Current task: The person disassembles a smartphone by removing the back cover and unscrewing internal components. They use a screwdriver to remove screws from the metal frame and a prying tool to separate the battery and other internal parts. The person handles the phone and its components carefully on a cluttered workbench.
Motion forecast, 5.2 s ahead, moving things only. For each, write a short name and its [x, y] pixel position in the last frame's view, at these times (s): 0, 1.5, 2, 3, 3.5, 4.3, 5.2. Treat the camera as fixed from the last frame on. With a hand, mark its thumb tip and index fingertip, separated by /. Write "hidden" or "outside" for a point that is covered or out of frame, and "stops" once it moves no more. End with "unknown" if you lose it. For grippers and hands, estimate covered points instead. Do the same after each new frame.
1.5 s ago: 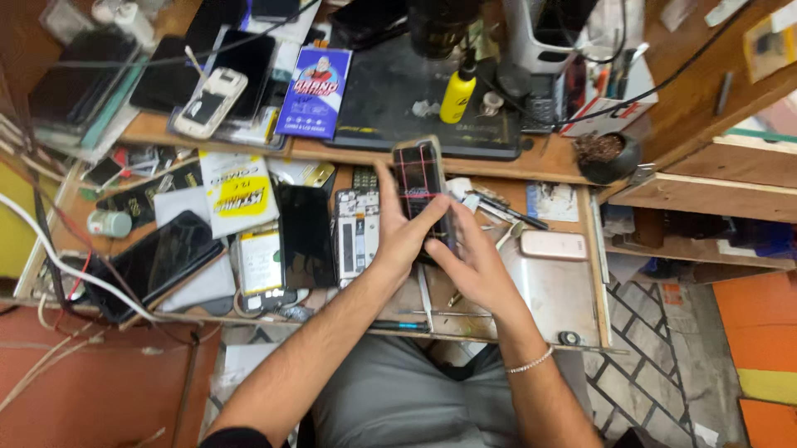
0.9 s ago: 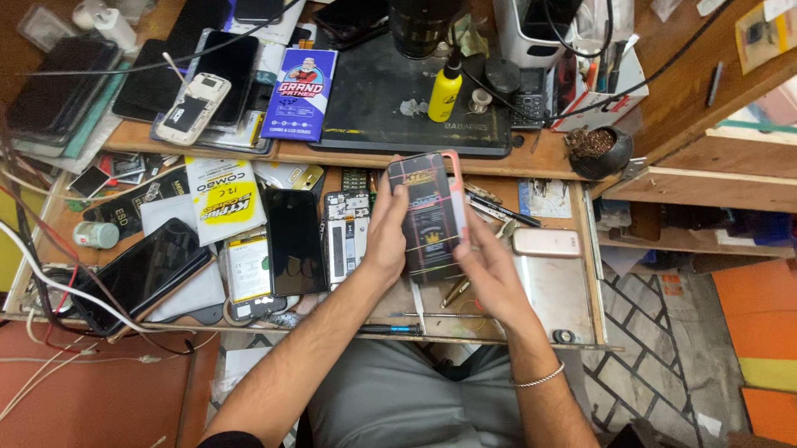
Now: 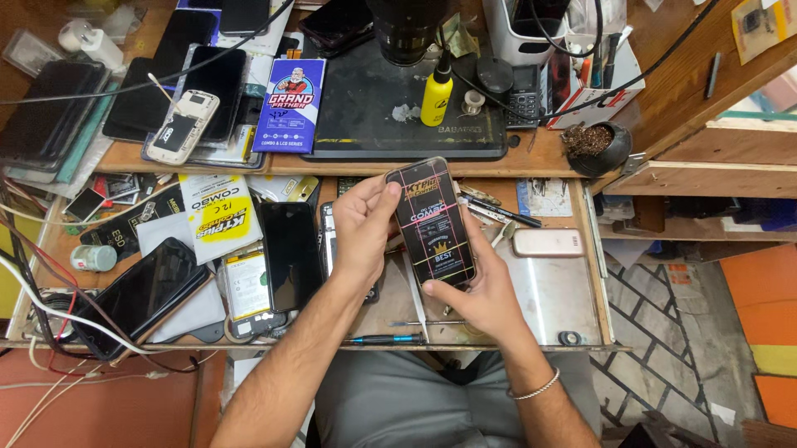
black phone with printed screen film: [432, 224] [299, 172] [457, 147] stops
light blue smartphone: hidden hidden hidden [612, 308] [653, 326] [752, 350] [581, 272]
light blue phone back cover: hidden hidden hidden hidden hidden [751, 349] [585, 273]
left hand: [395, 185]/[409, 174] [303, 184]/[288, 154] [217, 271]/[213, 252] [319, 319]/[292, 301] [385, 275]/[369, 253] [470, 253]/[464, 231] [566, 240]/[616, 251]
right hand: [424, 287]/[458, 206] [364, 196]/[362, 175] [361, 189]/[356, 170] [627, 314]/[629, 317] [638, 340]/[658, 345] [737, 367]/[734, 354] [609, 318]/[622, 312]

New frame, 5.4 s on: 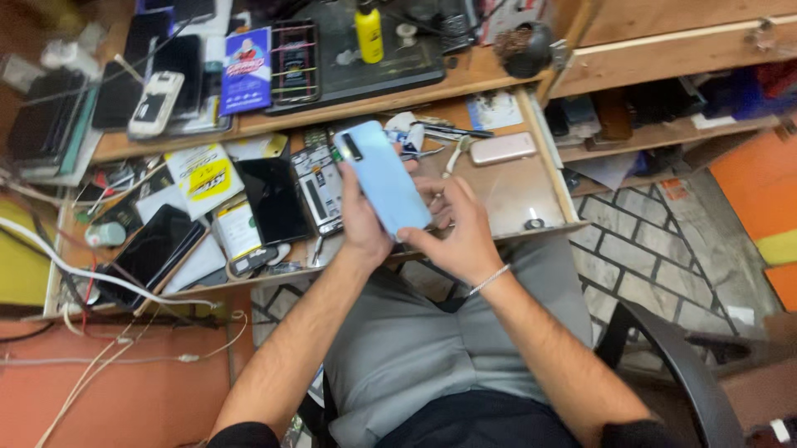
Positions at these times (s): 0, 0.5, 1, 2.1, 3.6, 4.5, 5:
light blue smartphone: [384, 179] [312, 210] [269, 230] [297, 244] [249, 239] [247, 243] [259, 236]
light blue phone back cover: [384, 179] [310, 210] [266, 232] [295, 245] [246, 240] [243, 244] [256, 238]
small SIM card tray: hidden hidden hidden hidden [410, 154] [403, 180] [403, 180]
left hand: [339, 166]/[398, 146] [260, 201]/[328, 171] [207, 232]/[283, 184] [245, 223]/[323, 214] [184, 232]/[266, 198] [179, 240]/[257, 198] [199, 238]/[273, 211]
right hand: [402, 234]/[421, 191] [323, 279]/[338, 215] [299, 300]/[301, 239] [324, 195]/[317, 189] [418, 156]/[415, 147] [308, 216]/[306, 215] [396, 201]/[397, 192]

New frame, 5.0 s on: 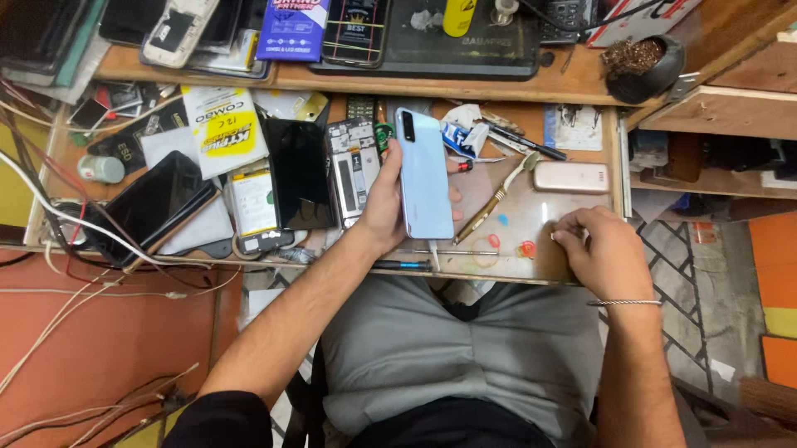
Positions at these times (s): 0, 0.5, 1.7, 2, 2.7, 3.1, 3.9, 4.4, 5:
light blue smartphone: [423, 174] [428, 179] [431, 193] [422, 177] [456, 210] [463, 210] [479, 229] [480, 232] [474, 246]
light blue phone back cover: [423, 174] [428, 179] [435, 193] [422, 177] [460, 210] [467, 208] [495, 206] [503, 205] [518, 254]
left hand: [386, 141]/[450, 163] [390, 164]/[459, 159] [413, 240]/[455, 163] [375, 158]/[449, 155] [446, 163]/[490, 188] [456, 169]/[492, 203] [475, 199]/[498, 209] [479, 219]/[499, 221] [473, 208]/[514, 228]
right hand: [555, 231]/[561, 224] [431, 260]/[466, 218] [443, 276]/[462, 222] [451, 267]/[479, 220] [430, 301]/[443, 252] [427, 284]/[445, 251] [440, 291]/[458, 269] [425, 305]/[467, 271] [612, 328]/[533, 283]

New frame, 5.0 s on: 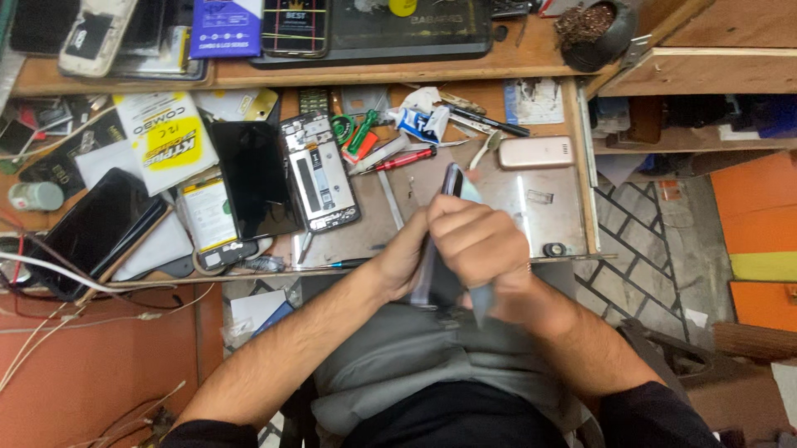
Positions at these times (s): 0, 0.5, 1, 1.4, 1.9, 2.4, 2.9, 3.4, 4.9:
light blue smartphone: [436, 243] [447, 263] [445, 260] [438, 257] [420, 242] [406, 244] [367, 200] [346, 174] [465, 209]
light blue phone back cover: [476, 249] [539, 234] [547, 209] [560, 198] [557, 190] [542, 190] [584, 169] [534, 217] [548, 216]
red precision screwdriver: [403, 159] [403, 159] [403, 159] [403, 159] [403, 159] [403, 159] [403, 159] [403, 159] [598, 202]
left hand: [434, 202]/[477, 218] [454, 208]/[497, 263] [450, 207]/[500, 252] [445, 203]/[495, 237] [433, 192]/[476, 220] [419, 196]/[468, 237] [351, 156]/[423, 143] [297, 122]/[377, 114] [440, 155]/[504, 175]
right hand: [569, 318]/[495, 275] [671, 141]/[574, 201] [667, 107]/[582, 177] [674, 91]/[600, 156] [613, 133]/[594, 149] [577, 168]/[576, 148] [625, 164]/[633, 148] [559, 210]/[569, 191] [600, 198]/[623, 192]

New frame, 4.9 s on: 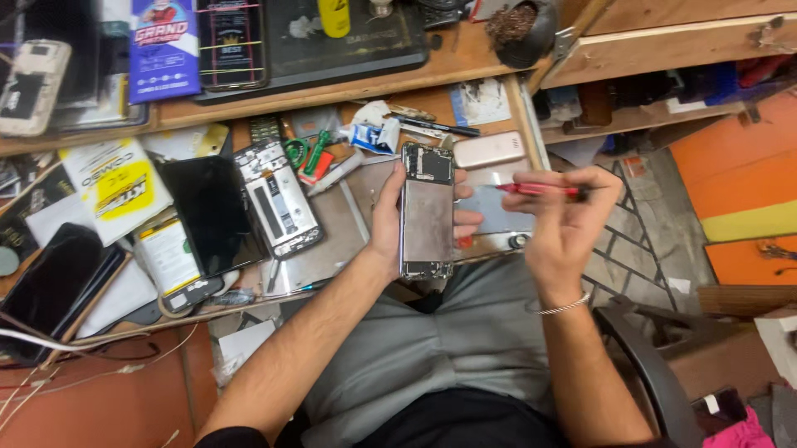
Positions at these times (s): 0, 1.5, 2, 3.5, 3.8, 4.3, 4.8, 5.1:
light blue smartphone: [427, 212] [430, 230] [425, 235] [425, 237] [423, 239] stops
red precision screwdriver: [543, 189] [493, 203] [504, 205] [505, 207] [514, 205] [525, 202] [541, 194] [538, 195]
left hand: [393, 163]/[460, 174] [415, 180]/[466, 194] [410, 184]/[462, 204] [412, 182]/[465, 202] [413, 184]/[467, 202] [408, 182]/[471, 192] stops
right hand: [548, 184]/[569, 175] [490, 209]/[501, 204] [487, 237]/[503, 189] [494, 218]/[500, 195] [498, 220]/[498, 202] [515, 216]/[516, 207] [519, 198]/[527, 195] [517, 198]/[526, 195]

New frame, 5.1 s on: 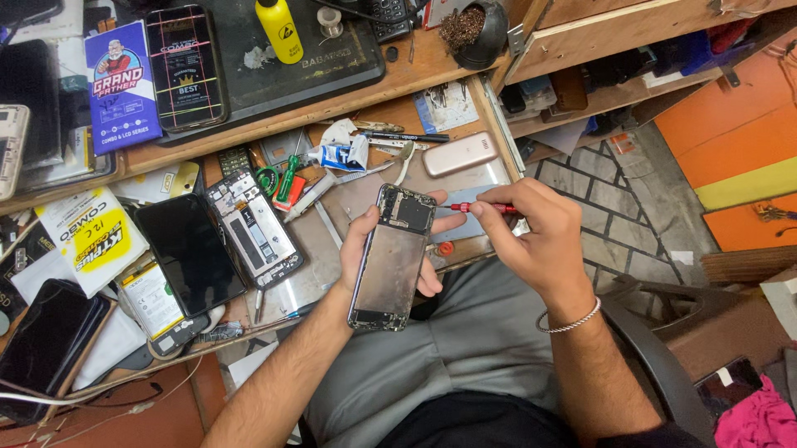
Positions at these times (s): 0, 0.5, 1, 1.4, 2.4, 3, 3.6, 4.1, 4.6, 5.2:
red precision screwdriver: [481, 208] [470, 209] [460, 207] [458, 211] [457, 211] [465, 206] [480, 211] [475, 212] [450, 205] [445, 191]
left hand: [369, 203]/[442, 196] [381, 209]/[435, 196] [391, 209]/[433, 200] [388, 209]/[430, 202] [387, 206]/[432, 203] [387, 206]/[428, 197] [398, 210]/[444, 196] [398, 209]/[433, 182] [395, 204]/[428, 184] [388, 193]/[423, 168]
right hand: [478, 204]/[486, 199] [469, 213]/[479, 197] [473, 205]/[477, 203] [465, 210]/[468, 198] [464, 217]/[462, 205] [484, 217]/[474, 209] [481, 209]/[482, 205] [471, 210]/[473, 205] [458, 220]/[444, 214] [454, 208]/[458, 192]

